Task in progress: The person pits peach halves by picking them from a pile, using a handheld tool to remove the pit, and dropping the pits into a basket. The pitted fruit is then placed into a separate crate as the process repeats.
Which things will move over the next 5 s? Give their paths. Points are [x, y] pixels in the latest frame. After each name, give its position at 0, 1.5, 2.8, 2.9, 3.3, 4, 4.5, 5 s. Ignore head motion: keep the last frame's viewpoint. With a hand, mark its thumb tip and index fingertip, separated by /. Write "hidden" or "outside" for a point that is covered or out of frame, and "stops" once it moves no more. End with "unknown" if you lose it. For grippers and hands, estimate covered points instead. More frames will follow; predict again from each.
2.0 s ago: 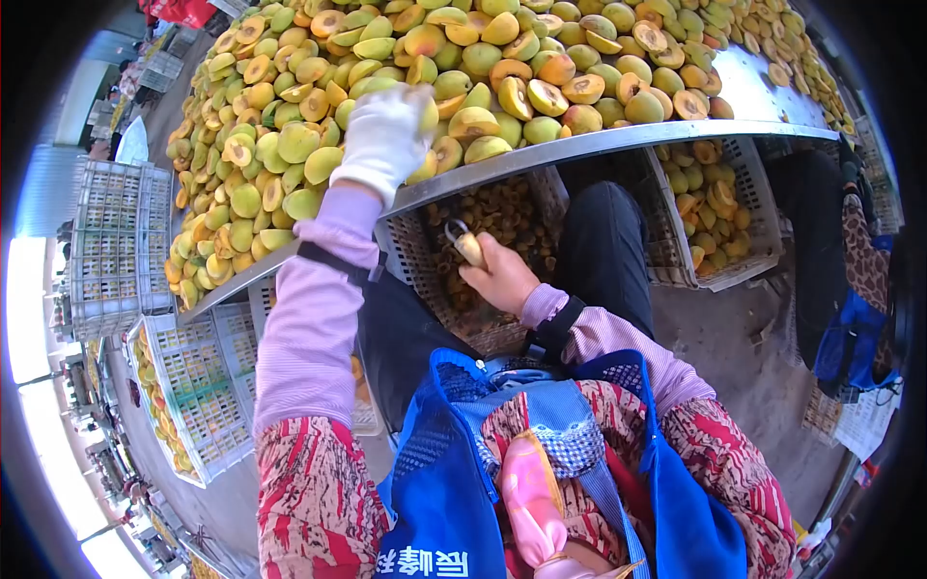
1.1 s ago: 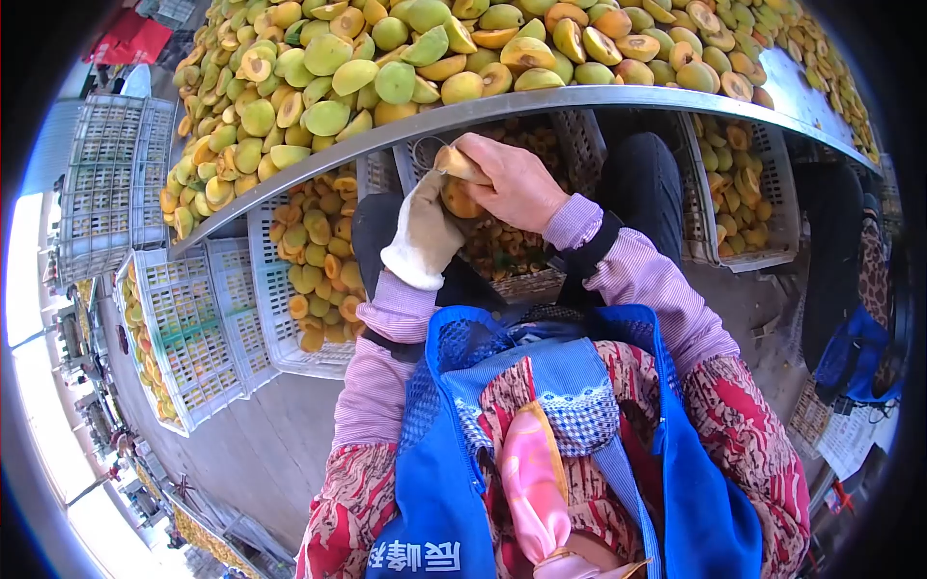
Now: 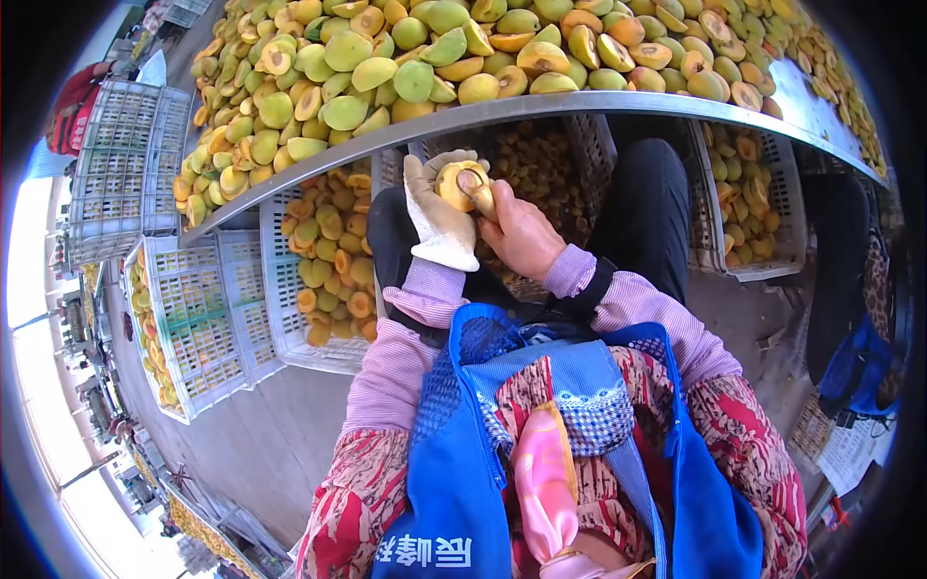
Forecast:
pitting tool with wooden handle: [481, 197] [475, 215] [486, 198] [486, 195] [484, 218] [476, 225] [512, 191] [501, 171]
yellow-green peach half: [461, 184] [463, 192] [473, 180] [474, 182] [413, 184] hidden hidden hidden
yellow-green peach half: [543, 58] [543, 58] [543, 58] [543, 58] [543, 58] [543, 58] [552, 48] [459, 159]
left hand: [403, 161]/[458, 157] [446, 160]/[452, 165] [456, 149]/[463, 152] [454, 154]/[459, 156] [377, 164]/[386, 163] [339, 169]/[320, 166] [557, 60]/[557, 42] [441, 144]/[461, 132]
right hand: [483, 221]/[495, 198] [476, 255]/[471, 241] [500, 221]/[505, 206] [503, 216]/[507, 204] [497, 240]/[504, 225] [477, 247]/[477, 220] [513, 219]/[525, 201] [494, 191]/[504, 177]

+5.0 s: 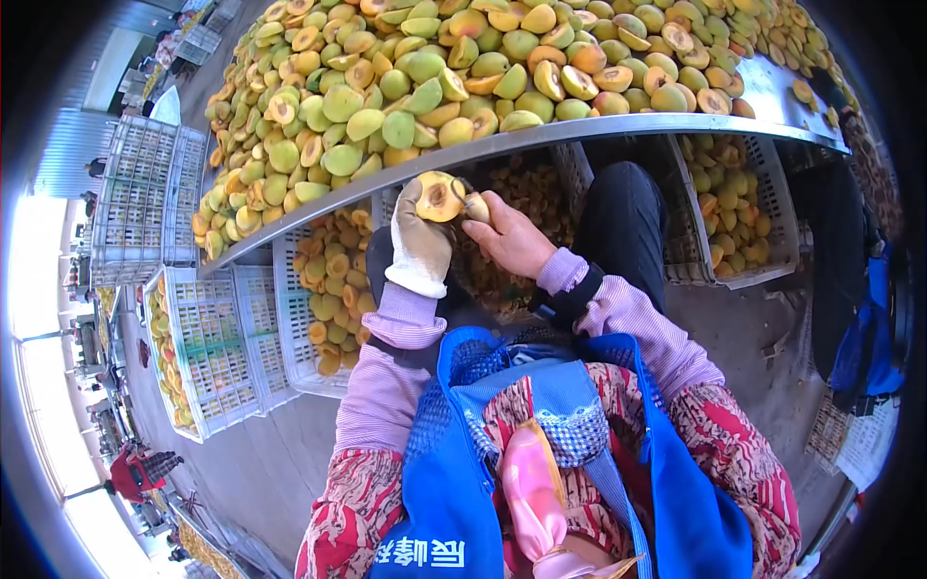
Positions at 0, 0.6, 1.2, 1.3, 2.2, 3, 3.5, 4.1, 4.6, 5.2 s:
pitting tool with wooden handle: [474, 206] [461, 217] [468, 227] [469, 228] [478, 255] [489, 249] [490, 239] [499, 238] [477, 218] [463, 221]
yellow-green peach half: [437, 197] [447, 208] [459, 211] [462, 213] [477, 237] hidden hidden hidden hidden hidden
yellow-green peach half: hidden hidden hidden hidden hidden hidden hidden [554, 58] [443, 192] [445, 206]
left hand: [421, 185]/[437, 173] [421, 192]/[440, 185] [439, 186]/[458, 192] [443, 185]/[460, 192] [462, 214]/[489, 220] [386, 164]/[385, 158] [532, 83]/[521, 62] [565, 80]/[553, 58] [415, 182]/[424, 176] [403, 190]/[439, 183]
right hand: [467, 223]/[477, 211] [456, 236]/[473, 221] [469, 251]/[478, 231] [471, 249]/[476, 227] [482, 271]/[495, 275] [496, 269]/[504, 252] [495, 258]/[506, 244] [498, 257]/[511, 242] [473, 242]/[489, 229] [458, 239]/[473, 218]

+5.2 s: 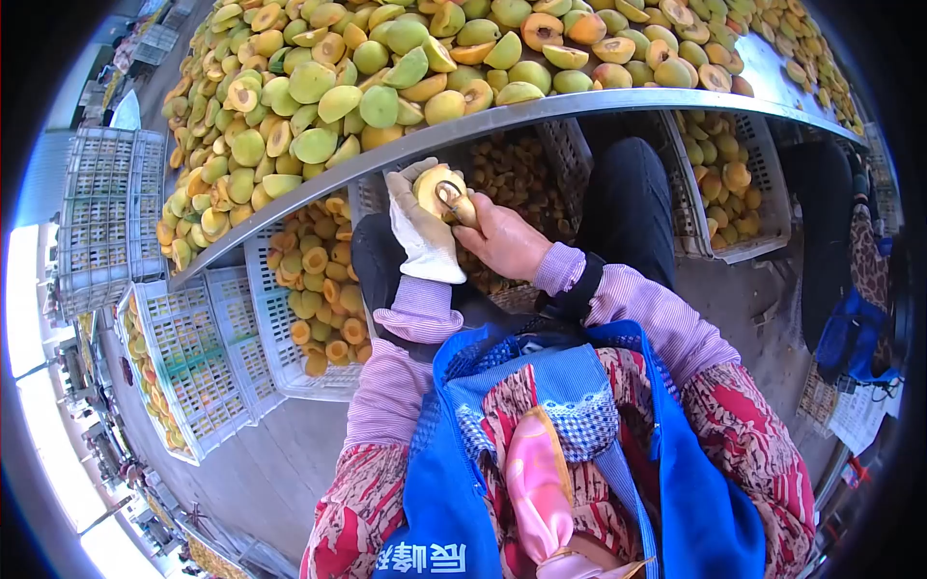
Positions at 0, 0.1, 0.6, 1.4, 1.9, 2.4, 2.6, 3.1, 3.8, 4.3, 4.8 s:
pitting tool with wooden handle: [461, 207] [460, 208] [482, 181] [489, 184] [456, 214] [464, 224] [469, 227] [479, 248] [467, 225] [488, 245] [496, 227]
yellow-green peach half: [439, 191] [436, 191] [451, 182] [455, 203] [430, 209] [439, 212] [450, 217] [458, 229] [445, 203] hidden hidden
left hand: [391, 176]/[430, 165] [388, 178]/[428, 167] [432, 179]/[433, 158] [473, 216]/[450, 175] [402, 189]/[428, 178] [395, 180]/[441, 180] [426, 174]/[460, 188] [438, 185]/[476, 209] [400, 173]/[441, 176] [280, 210]/[264, 211] [477, 57]/[465, 42]
right hand: [458, 229]/[470, 202] [457, 231]/[468, 204] [470, 209]/[484, 193] [480, 210]/[478, 199] [453, 240]/[467, 216] [473, 249]/[471, 229] [486, 250]/[474, 230] [485, 285]/[487, 278] [488, 244]/[485, 219] [509, 259]/[507, 247] [510, 245]/[517, 227]

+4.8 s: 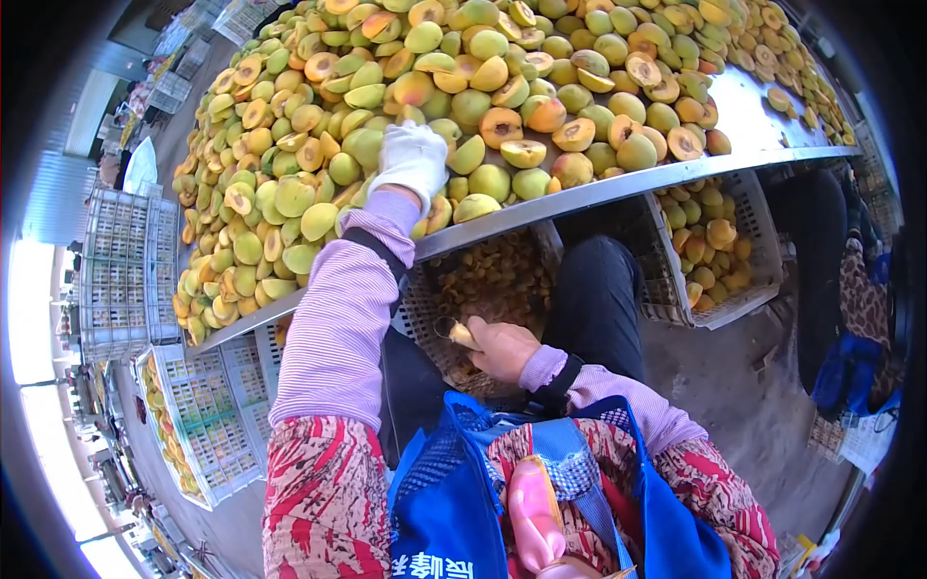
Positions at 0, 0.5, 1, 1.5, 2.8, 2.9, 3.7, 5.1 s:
pitting tool with wooden handle: [461, 334] [475, 281] [426, 333] [419, 328] [435, 360] [456, 359] [449, 310] [414, 323]
yellow-green peach half: [413, 122] [445, 312] [393, 321] [400, 313] [338, 340] hidden hidden hidden
yellow-green peach half: hidden hidden hidden hidden hidden hidden [413, 83] [394, 318]
left hand: [437, 166]/[426, 151] [413, 319]/[437, 300] [353, 312]/[391, 292] [366, 297]/[397, 290] [311, 321]/[320, 309] [296, 325]/[280, 321] [429, 94]/[400, 68] [360, 302]/[388, 296]
right hand: [473, 351]/[480, 333] [468, 289]/[459, 302] [422, 358]/[436, 336] [418, 347]/[429, 330] [454, 381]/[464, 382] [466, 374]/[475, 360] [447, 333]/[459, 316] [410, 351]/[422, 326]

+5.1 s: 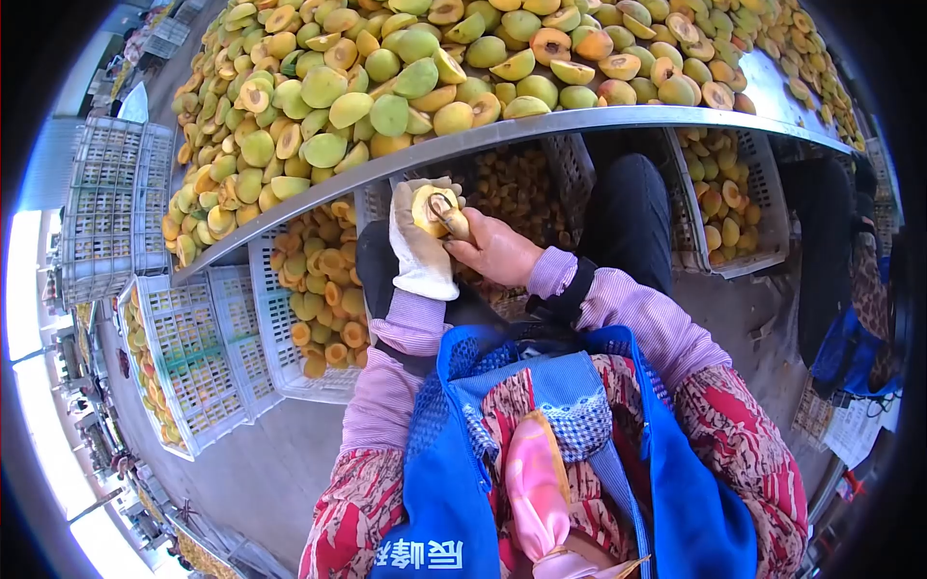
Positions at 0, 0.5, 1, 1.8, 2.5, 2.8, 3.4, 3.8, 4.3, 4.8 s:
pitting tool with wooden handle: [452, 219] [470, 234] [474, 255] [493, 244] [492, 211] [551, 141] [465, 230] [468, 222] [456, 234] [467, 245]
yellow-green peach half: [433, 208] [453, 226] [461, 231] [381, 227] hidden hidden hidden hidden hidden hidden
yellow-green peach half: hidden hidden hidden hidden [431, 37] [511, 158] [436, 216] [428, 211] [434, 222] [444, 232]
left hand: [396, 188]/[427, 185] [437, 193]/[454, 192] [451, 208]/[465, 205] [357, 208]/[356, 194] [451, 67]/[457, 59] [470, 165]/[518, 154] [398, 206]/[435, 188] [390, 201]/[426, 182] [388, 202]/[437, 196] [403, 199]/[445, 201]
right hand: [447, 247]/[458, 224] [474, 265]/[467, 251] [474, 285]/[483, 275] [493, 268]/[503, 248] [492, 239]/[503, 222] [537, 147]/[528, 158] [462, 253]/[475, 238] [465, 253]/[478, 235] [457, 259]/[467, 237] [466, 275]/[454, 267]

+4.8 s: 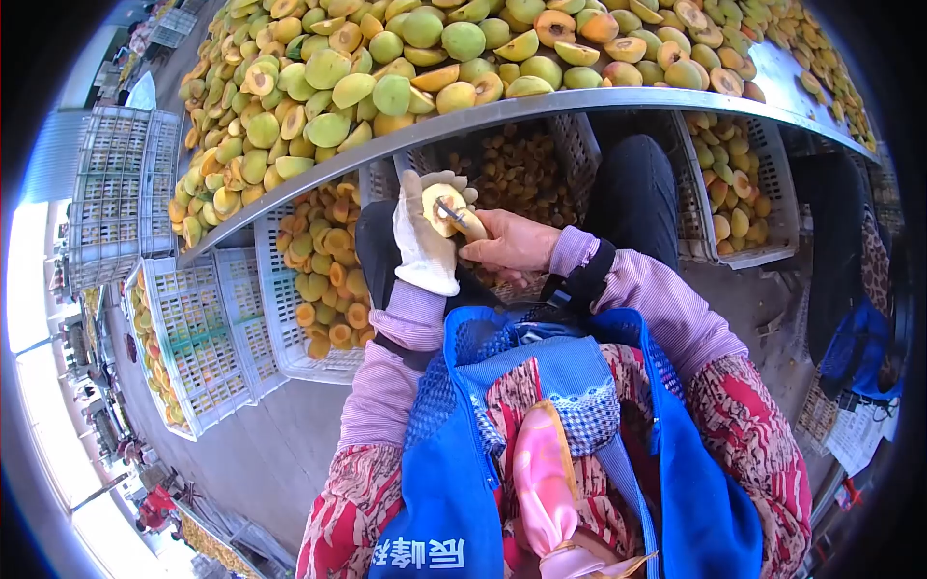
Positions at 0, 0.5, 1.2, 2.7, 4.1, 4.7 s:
pitting tool with wooden handle: [466, 221] [467, 229] [477, 240] [488, 217] [447, 197] [464, 210]
yellow-green peach half: [443, 208] [452, 205] [462, 213] hidden hidden hidden
yellow-green peach half: hidden hidden hidden [327, 58] [424, 182] [452, 196]
left hand: [403, 175]/[446, 178] [440, 179]/[458, 181] [460, 194]/[473, 190] [355, 80]/[343, 58] [377, 168]/[422, 159] [430, 158]/[451, 169]
right hand: [464, 252]/[454, 244] [469, 266]/[462, 259] [481, 275]/[482, 269] [490, 237]/[498, 219] [444, 223]/[458, 204] [471, 239]/[466, 216]

